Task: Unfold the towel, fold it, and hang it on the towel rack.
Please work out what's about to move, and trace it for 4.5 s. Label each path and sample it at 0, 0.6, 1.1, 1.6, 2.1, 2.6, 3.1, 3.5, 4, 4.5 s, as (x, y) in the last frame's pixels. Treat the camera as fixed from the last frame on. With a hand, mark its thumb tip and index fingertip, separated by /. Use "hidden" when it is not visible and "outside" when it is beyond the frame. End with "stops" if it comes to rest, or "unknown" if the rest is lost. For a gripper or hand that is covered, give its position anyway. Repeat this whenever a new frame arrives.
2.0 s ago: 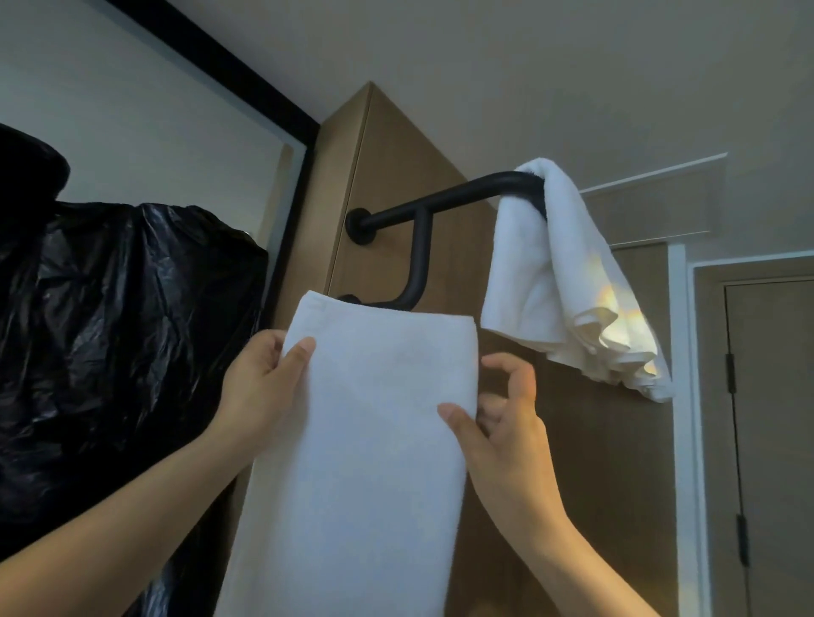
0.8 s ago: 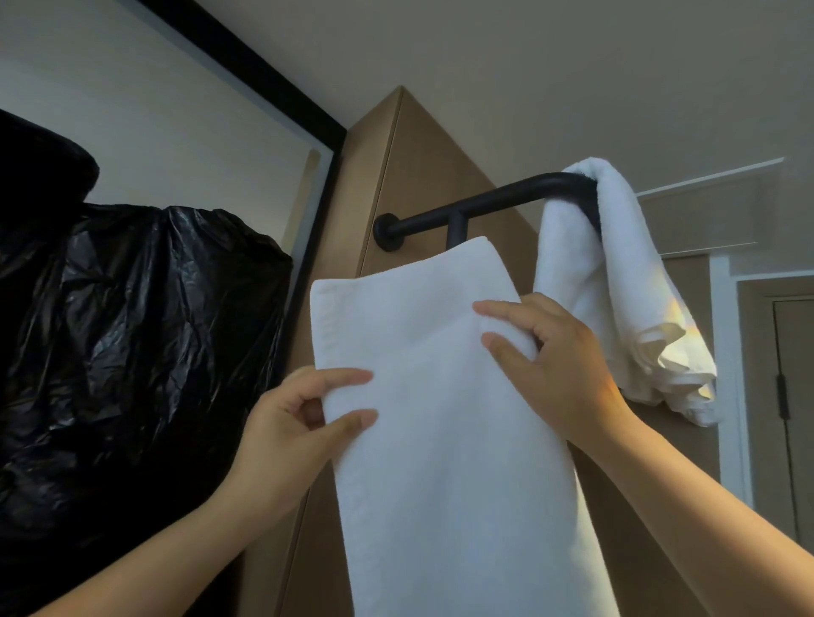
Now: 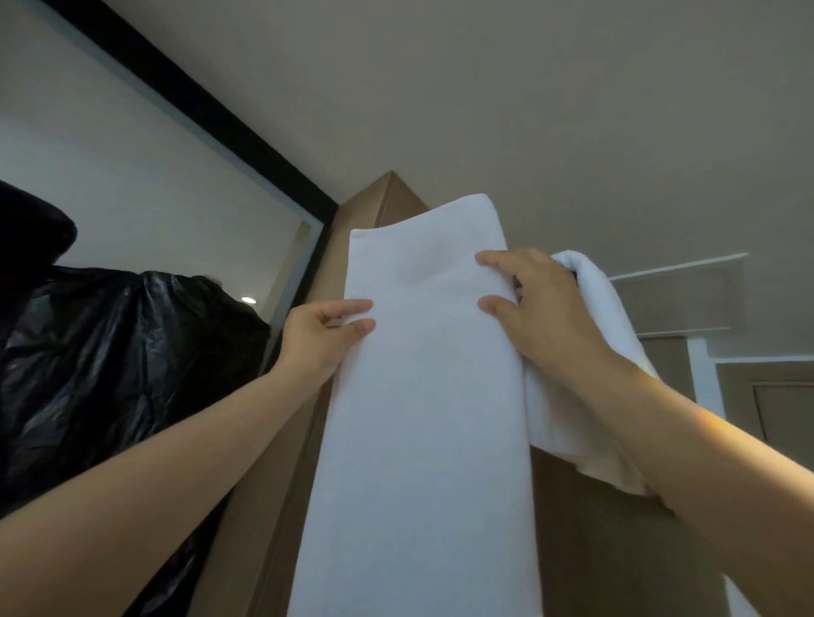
white folded towel with label: (426, 452) (422, 432) (409, 435) (398, 431) (406, 431) (410, 432) (406, 428) (434, 401) (419, 398) (427, 400)
left hand: (372, 320)/(369, 302) (389, 291)/(389, 288) (383, 275)/(390, 287) (429, 263)/(433, 280) (431, 265)/(434, 269) (350, 312)/(351, 336) (361, 316)/(350, 314) (373, 263)/(371, 266) (375, 277)/(375, 280) (373, 282)/(376, 283)
right hand: (482, 297)/(476, 252) (485, 245)/(486, 261) (460, 264)/(488, 260) (469, 253)/(493, 258) (455, 307)/(482, 241) (468, 287)/(474, 256) (470, 288)/(475, 258) (487, 228)/(492, 217) (472, 242)/(492, 252) (448, 255)/(487, 259)

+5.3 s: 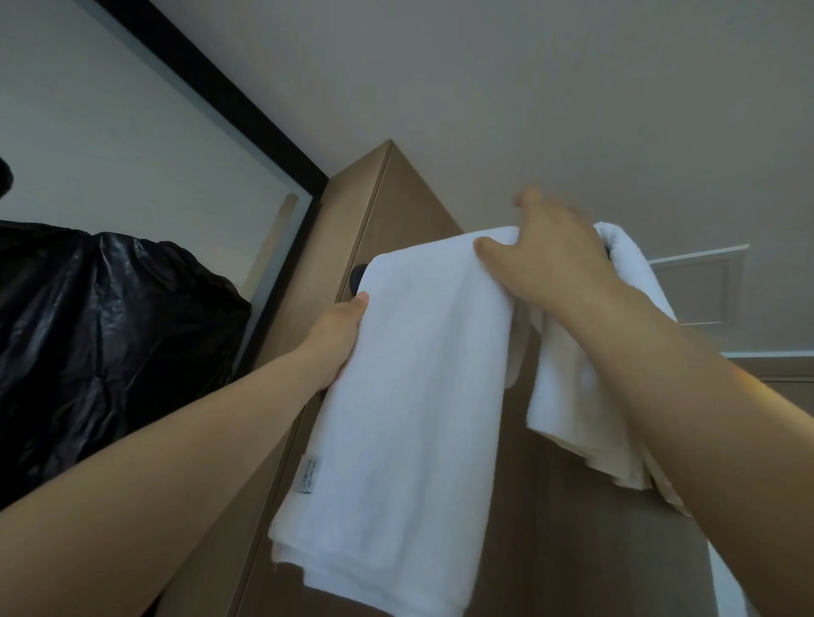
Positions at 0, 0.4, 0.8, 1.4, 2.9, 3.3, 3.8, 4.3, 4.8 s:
white folded towel with label: (413, 388) (422, 389) (423, 370) (420, 336) (422, 345) (423, 341) (431, 334) stops
left hand: (362, 289)/(377, 318) (364, 304)/(364, 335) (366, 275)/(363, 287) (375, 253)/(368, 253) (372, 290)/(375, 308) (361, 301)/(364, 319) (366, 272)/(366, 293) (430, 298)/(434, 275) (427, 332)/(429, 307)
right hand: (485, 231)/(514, 206) (492, 290)/(521, 218) (495, 265)/(484, 218) (504, 223)/(501, 223) (480, 287)/(509, 266) (482, 281)/(500, 276) (488, 247)/(510, 245) (486, 255)/(504, 260) (536, 372)/(513, 344)

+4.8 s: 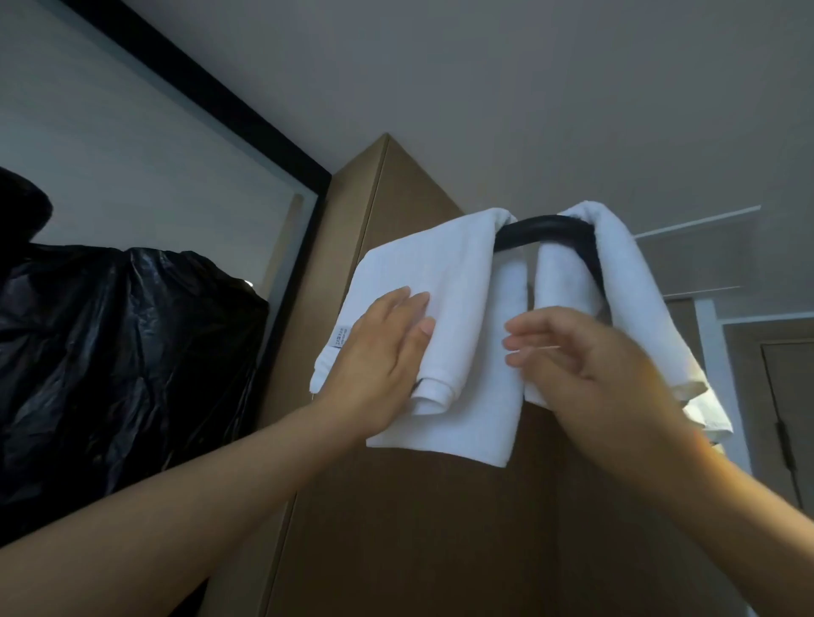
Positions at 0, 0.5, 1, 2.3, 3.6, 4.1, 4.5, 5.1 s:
left hand: (423, 318)/(426, 294) (418, 317)/(421, 294) (426, 318)/(426, 299) (466, 384)/(446, 368) (364, 373)/(355, 400) (370, 382)/(396, 410) (374, 381)/(393, 393) (371, 386)/(393, 395)
right hand: (521, 348)/(498, 324) (544, 373)/(558, 342) (539, 348)/(573, 285) (491, 398)/(491, 367) (488, 396)/(482, 391) (475, 386)/(508, 423) (478, 381)/(509, 417) (474, 379)/(526, 431)

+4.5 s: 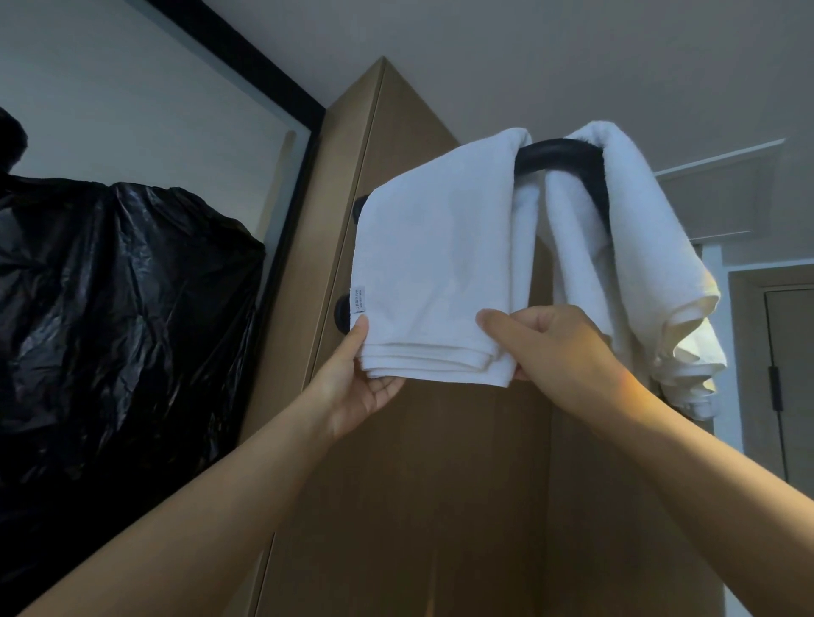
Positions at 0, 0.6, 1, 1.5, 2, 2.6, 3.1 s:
white folded towel with label: (439, 261) (439, 261) (442, 264) (436, 264) (437, 270) (432, 278) (430, 279)
left hand: (373, 319)/(392, 332) (370, 325)/(392, 335) (376, 331)/(390, 338) (378, 335)/(388, 340) (378, 337)/(390, 344) (407, 334)/(418, 335) (408, 341)/(409, 326)
right hand: (476, 312)/(506, 350) (472, 309)/(522, 359) (488, 333)/(509, 352) (473, 341)/(515, 358) (410, 178)/(437, 146) (406, 198)/(458, 186) (415, 184)/(475, 178)

